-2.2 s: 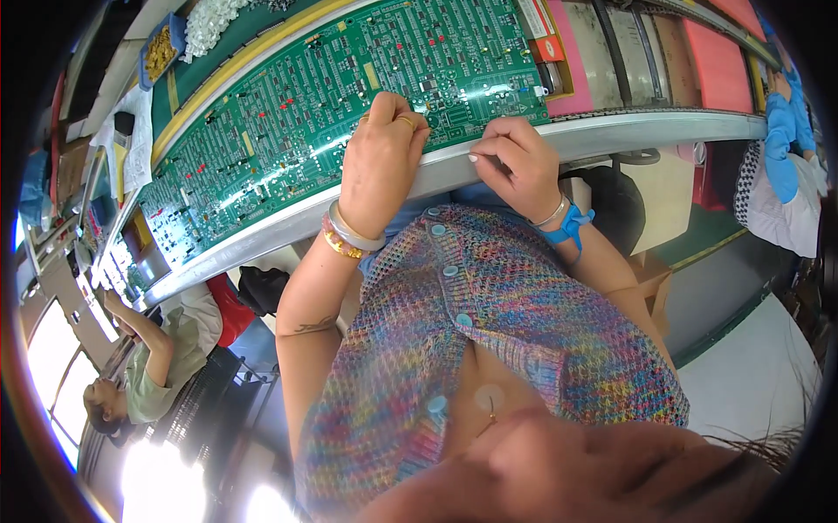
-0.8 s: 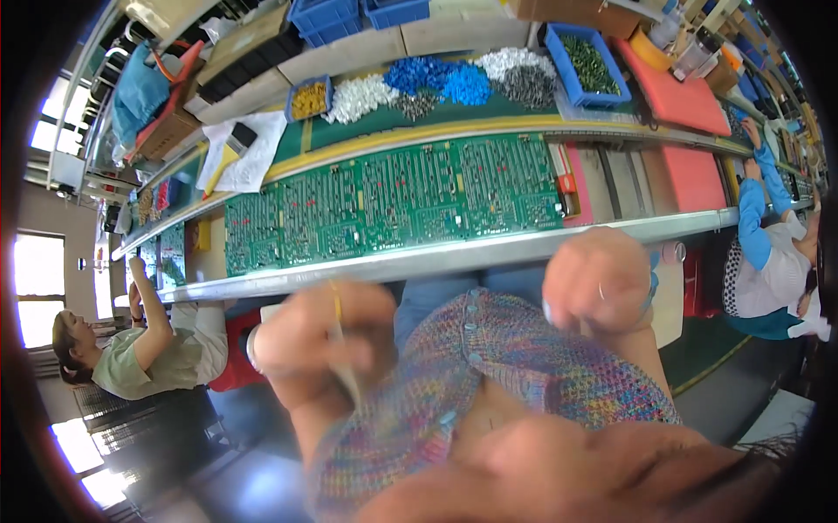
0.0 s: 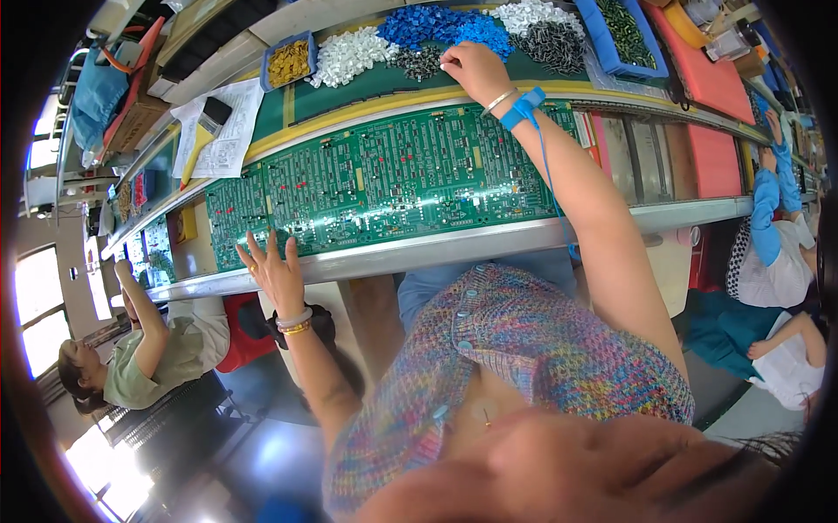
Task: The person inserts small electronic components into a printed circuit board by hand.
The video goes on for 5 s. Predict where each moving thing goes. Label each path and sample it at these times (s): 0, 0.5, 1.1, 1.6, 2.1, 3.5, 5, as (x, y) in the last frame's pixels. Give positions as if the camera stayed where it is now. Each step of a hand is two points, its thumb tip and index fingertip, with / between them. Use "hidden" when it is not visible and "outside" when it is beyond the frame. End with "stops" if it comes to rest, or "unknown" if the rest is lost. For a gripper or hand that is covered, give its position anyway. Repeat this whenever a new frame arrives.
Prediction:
small white connector: hidden hidden hidden hidden hidden (451, 169) (475, 137)
left hand: (291, 240)/(269, 231) (361, 76)/(355, 69) (332, 45)/(344, 36) outside (370, 70)/(375, 54) (445, 175)/(444, 165) (447, 173)/(443, 160)
right hand: (444, 68)/(446, 66) (457, 78)/(460, 77) (492, 76)/(482, 77) outside (524, 75)/(515, 80) (486, 124)/(489, 124) (500, 118)/(500, 111)

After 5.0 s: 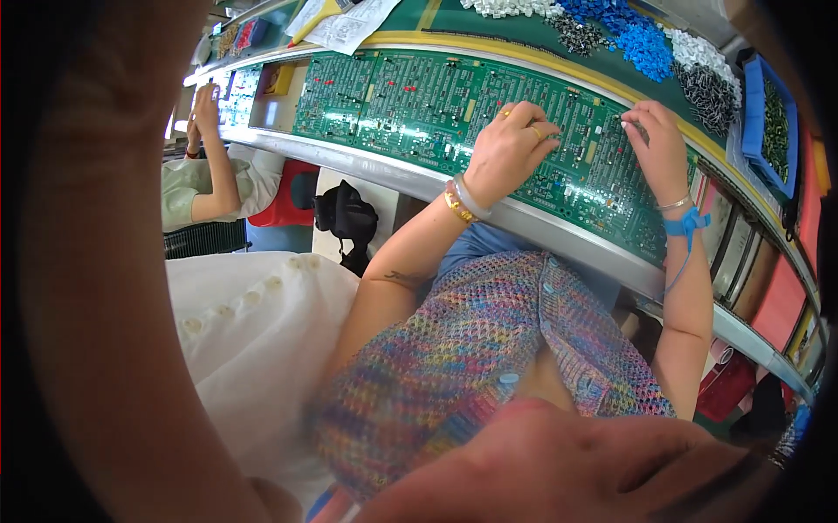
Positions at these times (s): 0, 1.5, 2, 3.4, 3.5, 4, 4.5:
small white connector: hidden hidden (496, 15) (481, 90) (482, 88) hidden hidden
left hand: (558, 146)/(560, 132) (494, 18)/(491, 13) (486, 38)/(488, 32) (480, 100)/(483, 90) (480, 96)/(481, 86) (499, 21)/(500, 15) (461, 21)/(467, 9)
right hand: (630, 126)/(633, 121) (581, 94)/(580, 90) (506, 89)/(509, 90) (620, 50)/(623, 48) (619, 40)/(621, 39) (613, 38)/(616, 40) (588, 23)/(588, 22)

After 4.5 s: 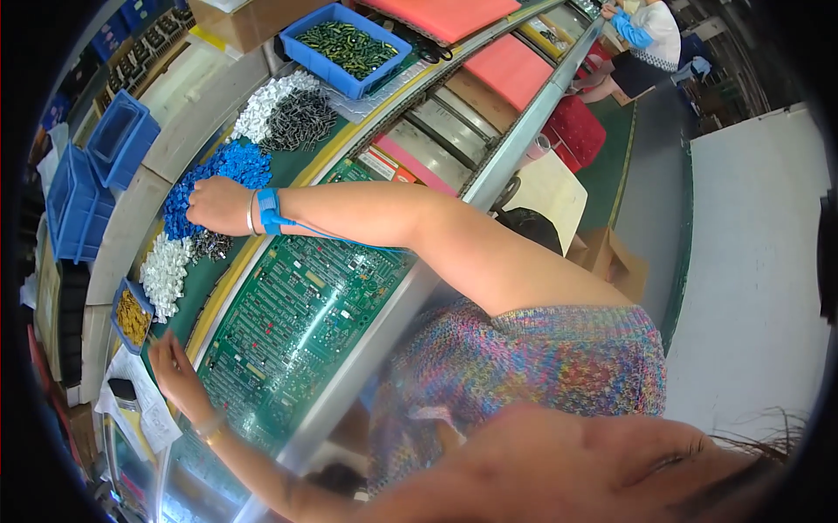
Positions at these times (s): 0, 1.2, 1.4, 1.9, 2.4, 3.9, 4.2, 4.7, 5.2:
small white connector: hidden (263, 449) (264, 448) (255, 461) (212, 433) stops
left hand: (175, 351)/(166, 339) (269, 447)/(260, 442) (270, 446)/(262, 442) (260, 457)/(251, 452) (218, 429)/(211, 426) (250, 510)/(228, 512) (254, 507)/(230, 509) (258, 509)/(233, 508) (257, 509)/(234, 504)
right hand: (201, 230)/(200, 229) (207, 402)/(206, 400) (207, 401)/(207, 400) (255, 431)/(244, 427) (398, 383)/(390, 385) (423, 361)/(409, 365) (432, 357)/(419, 354) (440, 342)/(427, 341) (423, 346)/(416, 343)

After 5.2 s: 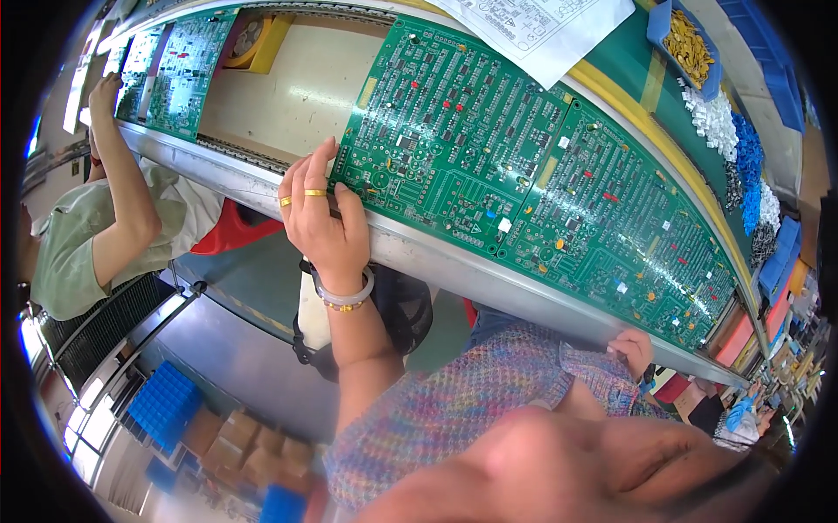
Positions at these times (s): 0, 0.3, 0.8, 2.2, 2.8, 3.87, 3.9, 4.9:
small white connector: hidden hidden hidden hidden (671, 133) (356, 149) (355, 150) (378, 60)
left hand: (336, 188)/(333, 140) (339, 188)/(335, 144) (341, 188)/(345, 150) (660, 153)/(671, 136) (666, 137)/(659, 125) (359, 155)/(353, 145) (360, 155)/(354, 145) (377, 61)/(377, 50)
right hand: (605, 350)/(612, 346) (604, 349)/(611, 346) (610, 347)/(616, 345) (703, 142)/(706, 140) (710, 220)/(708, 208) (427, 36)/(434, 38) (429, 36)/(437, 38) (608, 340)/(611, 339)

